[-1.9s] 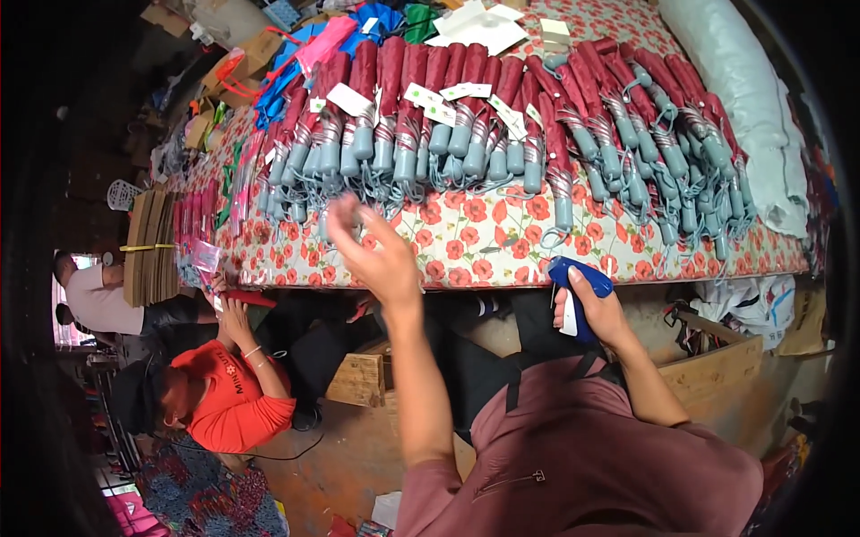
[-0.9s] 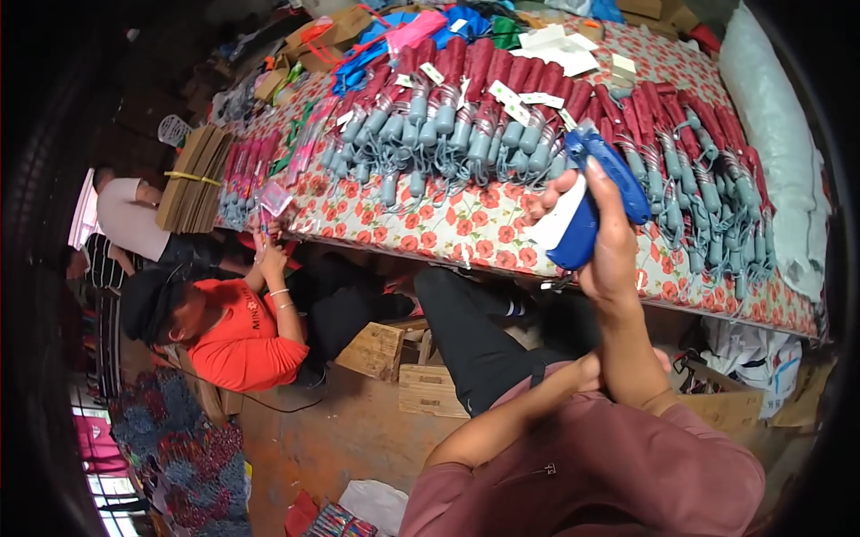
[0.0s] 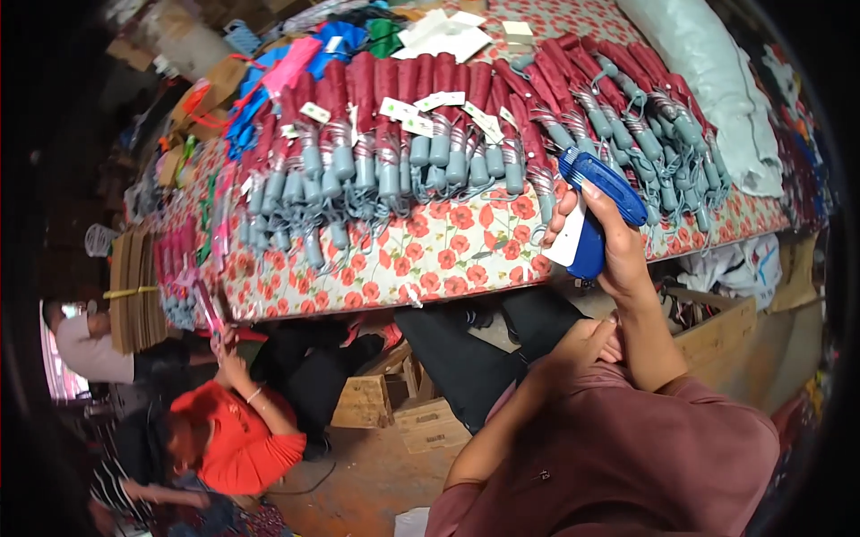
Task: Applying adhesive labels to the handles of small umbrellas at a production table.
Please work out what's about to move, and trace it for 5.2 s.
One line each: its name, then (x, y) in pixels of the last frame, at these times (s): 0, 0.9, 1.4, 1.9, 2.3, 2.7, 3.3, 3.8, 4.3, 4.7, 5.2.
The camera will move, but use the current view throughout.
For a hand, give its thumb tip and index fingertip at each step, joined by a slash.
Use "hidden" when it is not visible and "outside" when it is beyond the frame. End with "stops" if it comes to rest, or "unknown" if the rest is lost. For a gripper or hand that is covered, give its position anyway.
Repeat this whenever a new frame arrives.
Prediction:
blue tagging gun: (595, 199) (594, 142) (607, 135) (610, 103) (598, 114) (597, 136) (640, 144) (630, 161) (621, 152) (620, 163) (620, 148)
folded maroon umbrella with gray handle: hidden (521, 39) (541, 50) (566, 54) (559, 76) stops
left hand: (609, 322)/(622, 339) (505, 80)/(512, 85) (527, 63)/(530, 67) (562, 114)/(568, 93) (540, 124)/(535, 98) (556, 162)/(537, 135) (596, 161)/(576, 142) (519, 95)/(518, 79) (527, 68)/(527, 61) (529, 75)/(529, 71) (519, 85)/(525, 76)
right hand: (588, 186)/(564, 205) (585, 135)/(572, 143) (596, 132)/(583, 136) (606, 102)/(594, 102) (586, 112)/(575, 116) (585, 132)/(575, 139) (630, 144)/(617, 151) (623, 155)/(609, 164) (609, 145)/(601, 152) (607, 158)/(601, 164) (605, 144)/(598, 146)

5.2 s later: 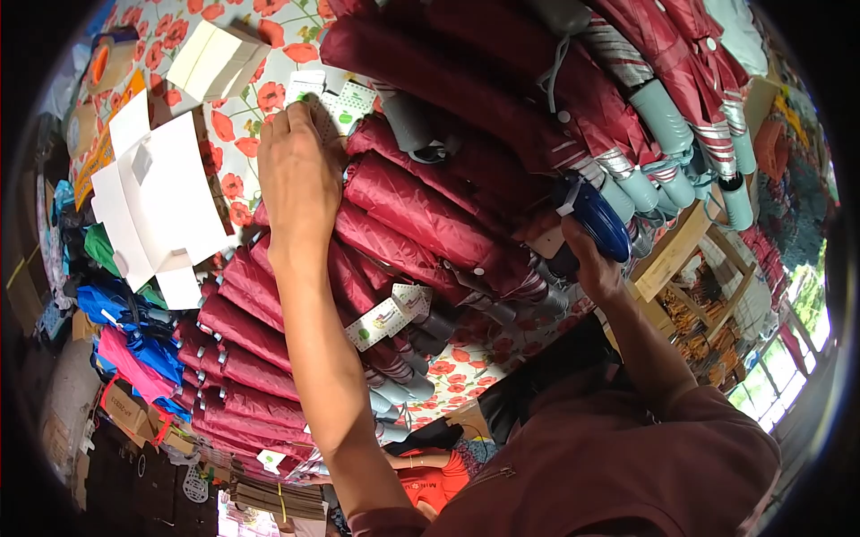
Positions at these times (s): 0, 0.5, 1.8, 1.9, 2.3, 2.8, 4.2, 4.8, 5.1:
blue tagging gun: (591, 222) (590, 223) (486, 369) (485, 376) (488, 392) (540, 419) (596, 463) (572, 462) (565, 459)
stack of paper tags: (344, 107) (339, 117) (450, 348) (452, 358) (458, 367) (499, 435) (577, 451) (561, 444) (554, 440)
left hand: (318, 145)/(308, 113) (321, 148)/(316, 137) (462, 361)/(471, 338) (459, 368)/(468, 345) (484, 385)/(467, 366) (512, 447)/(499, 421) (591, 448)/(570, 447) (578, 439)/(558, 442) (572, 435)/(552, 438)
right hand: (565, 226)/(548, 213) (559, 226)/(545, 214) (488, 386)/(451, 351) (487, 391)/(447, 360) (484, 400)/(448, 377) (516, 422)/(491, 407) (581, 463)/(578, 462) (566, 459)/(566, 457) (561, 457)/(560, 456)

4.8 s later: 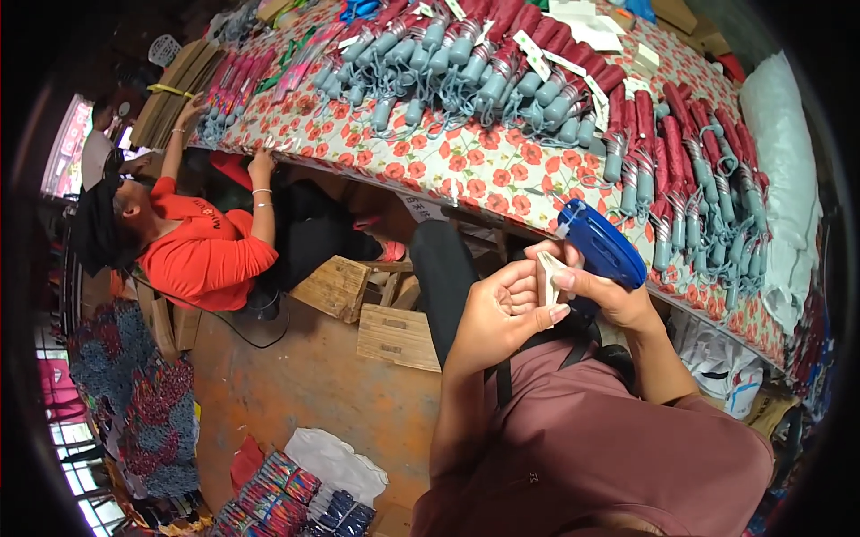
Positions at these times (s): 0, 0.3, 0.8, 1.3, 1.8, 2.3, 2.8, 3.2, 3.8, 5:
blue tagging gun: (601, 247) (584, 248) (617, 241) (609, 236) (600, 214) (607, 211) (604, 223) (596, 224) (599, 214) (582, 213)
stack of paper tags: (550, 279) (538, 278) (556, 275) (556, 269) (556, 251) (550, 247) (552, 255) (547, 256) (552, 259) (502, 249)
left hand: (559, 315)/(553, 271) (547, 313)/(542, 269) (568, 316)/(560, 272) (566, 306)/(561, 260) (566, 286)/(559, 250) (571, 285)/(566, 246) (565, 294)/(558, 248) (559, 299)/(557, 253) (563, 291)/(559, 250) (508, 247)/(515, 220)
right hand: (558, 279)/(567, 271) (547, 277)/(555, 267) (572, 276)/(575, 256) (573, 265)/(567, 234) (564, 243)/(570, 233) (571, 244)/(571, 217) (564, 247)/(558, 211) (558, 255)/(556, 226) (566, 246)/(559, 222) (558, 216)/(551, 211)

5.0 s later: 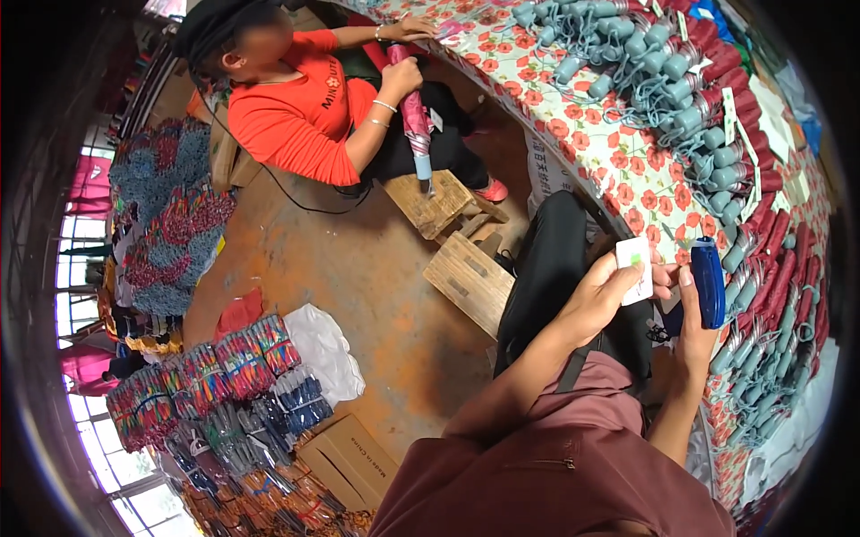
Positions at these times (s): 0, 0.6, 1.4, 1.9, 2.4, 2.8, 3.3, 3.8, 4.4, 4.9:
blue tagging gun: (707, 285) (711, 326) (691, 336) (732, 342) (726, 371) (729, 365) (725, 353) (716, 344) (747, 381) (738, 381)
stack of paper tags: (634, 270) (635, 269) (626, 287) (666, 254) (721, 236) (724, 239) (715, 200) (675, 81) (739, 281) (709, 278)
folded maroon umbrella with gray handle: (750, 229) (750, 229) (750, 229) (750, 229) (754, 225) (753, 221) (750, 173) (702, 55) stops
white paper tag with green logo: hidden (657, 274) (659, 289) (717, 308) (720, 341) (724, 335) (717, 323) (707, 316) (750, 348) (736, 347)
left hand: (643, 272)/(657, 251) (656, 278)/(646, 261) (645, 303)/(645, 288) (683, 263)/(688, 244) (729, 252)/(722, 237) (731, 255)/(718, 242) (728, 212)/(720, 212) (694, 90)/(684, 88) (747, 291)/(738, 278) (717, 306)/(713, 282)
right hand: (690, 273)/(683, 263) (686, 317)/(685, 308) (668, 339)/(675, 310) (716, 326)/(717, 321) (720, 359)/(720, 356) (721, 353)/(721, 350) (714, 337)/(714, 332) (706, 333)/(707, 329) (746, 361)/(743, 355) (735, 362)/(734, 357)

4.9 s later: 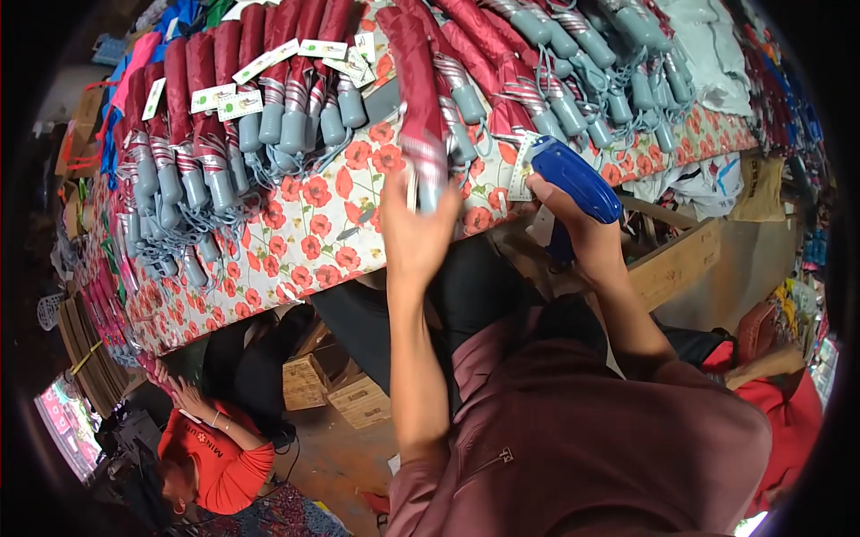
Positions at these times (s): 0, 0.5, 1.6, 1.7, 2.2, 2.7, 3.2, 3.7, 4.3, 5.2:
blue tagging gun: (572, 183) (486, 209) (459, 232) (453, 231) (442, 237) (469, 203) (471, 227) (466, 234) (454, 242) (450, 301)
stack of paper tags: (411, 192) (410, 308) (393, 271) (404, 268) (392, 271) (389, 269) (335, 277) (276, 285) (347, 285) (353, 335)
folded maroon umbrella with gray handle: (421, 107) (403, 220) (409, 225) (409, 224) (411, 224) (410, 223) (412, 213) (236, 165) (171, 152) (171, 152)
white paper tag with green logo: (521, 172) (453, 223) (433, 264) (429, 264) (423, 262) (435, 247) (438, 231) (273, 189) (161, 129) (161, 129)
left hand: (451, 190)/(423, 177) (432, 293)/(407, 295) (405, 252)/(404, 248) (407, 252)/(405, 245) (405, 257)/(401, 243) (402, 253)/(398, 250) (447, 290)/(429, 279) (300, 264)/(282, 262) (341, 274)/(343, 251) (369, 319)/(351, 315)
right hand: (541, 185)/(536, 176) (463, 228)/(457, 218) (439, 245)/(439, 251) (434, 244)/(435, 250) (423, 230)/(430, 264) (454, 191)/(448, 222) (454, 220)/(439, 228) (447, 228)/(448, 250) (437, 249)/(440, 259) (432, 325)/(425, 321)

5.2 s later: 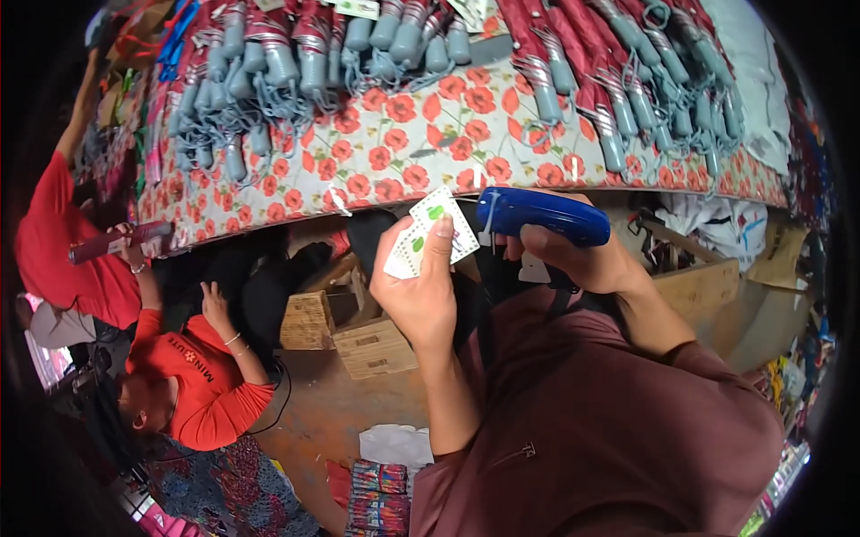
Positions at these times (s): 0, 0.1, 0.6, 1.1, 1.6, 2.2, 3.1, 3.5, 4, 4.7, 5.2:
blue tagging gun: (543, 217) (542, 225) (543, 227) (618, 176) (632, 169) (572, 172) (548, 170) (540, 167) (564, 156) (559, 155) (555, 169)
stack of paper tags: (419, 242) (423, 248) (446, 262) (475, 142) (526, 115) (474, 238) (472, 189) (476, 196) (465, 194) (397, 187) (332, 184)
folded maroon umbrella with gray handle: (529, 56) (529, 56) (529, 56) (529, 56) (526, 55) (492, 146) (498, 142) (500, 147) (495, 145) (493, 138) (314, 70)
white paper tag with green logo: (447, 222) (452, 226) (482, 234) (574, 165) (589, 157) (538, 178) (512, 182) (503, 187) (500, 186) (512, 173) (344, 85)
left hand: (445, 226)/(421, 223) (449, 230)/(426, 225) (472, 242)/(459, 226) (497, 135)/(492, 135) (547, 126)/(517, 124) (509, 231)/(481, 233) (490, 175)/(486, 176) (487, 187)/(485, 178) (479, 185)/(474, 177) (515, 226)/(494, 208) (371, 160)/(344, 151)
right hand: (522, 237)/(510, 236) (523, 242)/(506, 239) (517, 250)/(500, 234) (588, 179)/(579, 176) (611, 170)/(601, 163) (557, 180)/(547, 178) (530, 178)/(523, 188) (524, 161)/(530, 194) (544, 139)/(543, 186) (538, 157)/(522, 155) (536, 169)/(528, 180)

